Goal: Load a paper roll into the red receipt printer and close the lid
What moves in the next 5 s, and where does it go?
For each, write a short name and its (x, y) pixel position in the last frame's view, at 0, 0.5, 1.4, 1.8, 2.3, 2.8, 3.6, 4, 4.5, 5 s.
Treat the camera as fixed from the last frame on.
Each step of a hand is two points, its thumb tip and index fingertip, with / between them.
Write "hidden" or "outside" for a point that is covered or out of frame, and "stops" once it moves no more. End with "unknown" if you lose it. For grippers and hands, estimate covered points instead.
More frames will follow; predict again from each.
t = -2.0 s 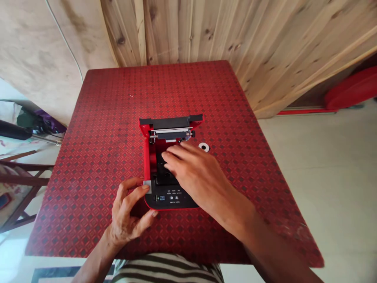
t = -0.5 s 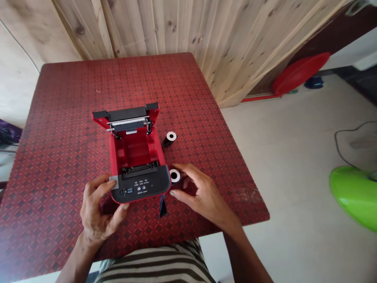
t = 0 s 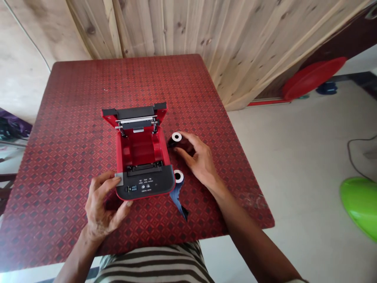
black paper roll with white end: (176, 139) (206, 136) (140, 154) (139, 153) (129, 156) (134, 151) (133, 156) hidden hidden hidden
left hand: (129, 194)/(118, 178) (129, 196)/(119, 179) (127, 198)/(123, 181) (127, 198)/(121, 180) (99, 198)/(82, 169) (91, 123)/(108, 104) (101, 137)/(120, 124) (130, 196)/(134, 158) (139, 215)/(137, 162) (122, 204)/(117, 167)
right hand: (175, 148)/(174, 133) (199, 142)/(194, 123) (144, 154)/(140, 157) (140, 153)/(136, 155) (134, 178)/(129, 181) (128, 175)/(128, 178) (142, 187)/(129, 183) (150, 187)/(135, 181) (150, 188)/(136, 180) (182, 164)/(175, 155)

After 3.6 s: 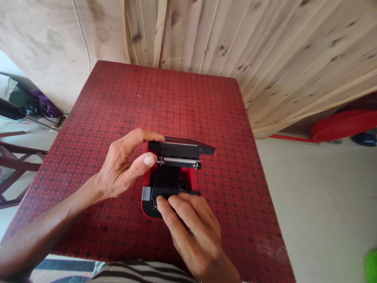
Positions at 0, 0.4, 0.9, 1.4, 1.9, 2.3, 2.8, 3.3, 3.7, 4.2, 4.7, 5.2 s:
left hand: (156, 157)/(165, 141) (161, 218)/(168, 177) (163, 239)/(169, 180) (147, 222)/(150, 182) (147, 214)/(148, 189) (147, 214)/(147, 191) (148, 213)/(149, 188) (149, 213)/(149, 188) (146, 209)/(148, 193) (148, 212)/(147, 191) (150, 213)/(146, 193) (147, 213)/(147, 193)
right hand: (173, 211)/(159, 202) (181, 213)/(164, 200) (179, 213)/(166, 201) (212, 194)/(209, 184) (202, 179)/(196, 176) (202, 179)/(196, 176) (201, 179)/(195, 177) (201, 179)/(195, 177) (200, 179)/(194, 177) (200, 179)/(194, 177) (200, 180)/(194, 179) (228, 191)/(222, 185)

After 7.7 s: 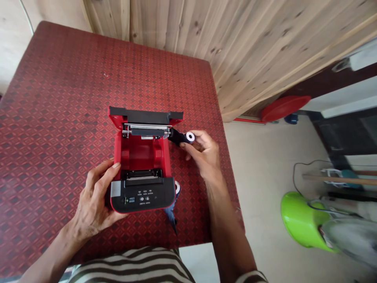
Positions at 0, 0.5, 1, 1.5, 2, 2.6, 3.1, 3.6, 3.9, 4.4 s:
black paper roll with white end: (176, 189) (176, 189) (176, 189) (199, 180) (150, 169) (138, 161) (138, 159) (141, 157) (134, 158) (144, 159)
left hand: (130, 202)/(115, 166) (129, 204)/(118, 168) (128, 202)/(119, 167) (130, 204)/(118, 169) (126, 203)/(119, 168) (128, 206)/(119, 168) (127, 206)/(118, 167) (127, 206)/(117, 167) (126, 214)/(117, 166) (99, 173)/(89, 112)
right hand: (180, 144)/(186, 136) (185, 153)/(190, 139) (179, 187)/(171, 172) (191, 188)/(185, 176) (158, 177)/(152, 161) (149, 163)/(141, 162) (153, 162)/(143, 158) (150, 155)/(143, 154) (147, 176)/(126, 168) (160, 184)/(152, 191)

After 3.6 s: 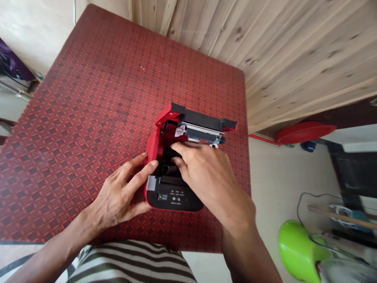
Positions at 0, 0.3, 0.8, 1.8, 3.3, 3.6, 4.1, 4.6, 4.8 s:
red receipt printer with black hinged lid: (180, 160) (179, 161) (186, 164) (185, 167) (177, 167) (176, 167) (175, 168) (176, 167) (180, 160)
black paper roll with white end: (172, 156) (175, 155) (185, 158) hidden hidden hidden hidden (178, 159) (178, 159)
left hand: (156, 202)/(155, 161) (156, 209)/(155, 161) (165, 167)/(155, 101) (170, 228)/(184, 167) (154, 203)/(156, 184) (154, 202)/(154, 182) (156, 202)/(153, 180) (158, 203)/(155, 179) (155, 202)/(155, 180)
right hand: (182, 155)/(172, 153) (187, 176)/(166, 165) (199, 187)/(191, 193) (207, 208)/(191, 197) (207, 190)/(211, 180) (203, 189)/(199, 183) (200, 186)/(194, 182) (201, 184)/(194, 182) (221, 184)/(220, 178)

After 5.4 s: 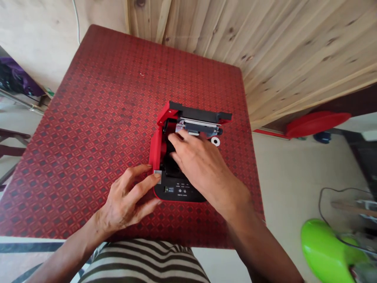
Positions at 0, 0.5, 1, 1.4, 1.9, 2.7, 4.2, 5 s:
black paper roll with white end: (173, 148) (172, 148) (176, 148) (176, 153) (177, 158) (177, 160) (216, 183) (219, 181)
black paper roll with white end: (215, 141) (215, 141) (215, 141) (215, 141) (215, 141) (215, 141) (215, 141) (285, 152)
right hand: (179, 146)/(169, 141) (175, 147)/(169, 145) (177, 149)/(172, 144) (172, 156)/(171, 156) (173, 158)/(169, 157) (174, 160)/(169, 160) (208, 195)/(214, 170) (263, 156)/(273, 139)

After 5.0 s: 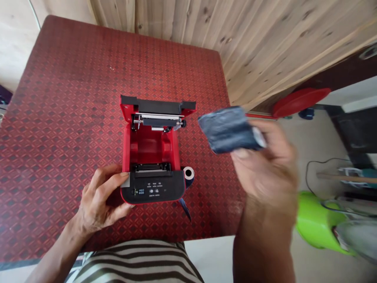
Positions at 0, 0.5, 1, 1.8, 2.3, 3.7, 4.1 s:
black paper roll with white end: (244, 138) (179, 165) (141, 194) (156, 153) (141, 150) (143, 150) (146, 150)
left hand: (127, 199)/(125, 175) (130, 198)/(127, 175) (109, 230)/(108, 174) (136, 208)/(138, 205) (127, 201)/(130, 199) (126, 188)/(130, 184) (109, 123)/(113, 94)
right hand: (225, 144)/(234, 125) (166, 180)/(165, 153) (132, 239)/(133, 193) (158, 160)/(150, 148) (152, 152)/(144, 156) (150, 166)/(142, 172) (156, 176)/(141, 175)

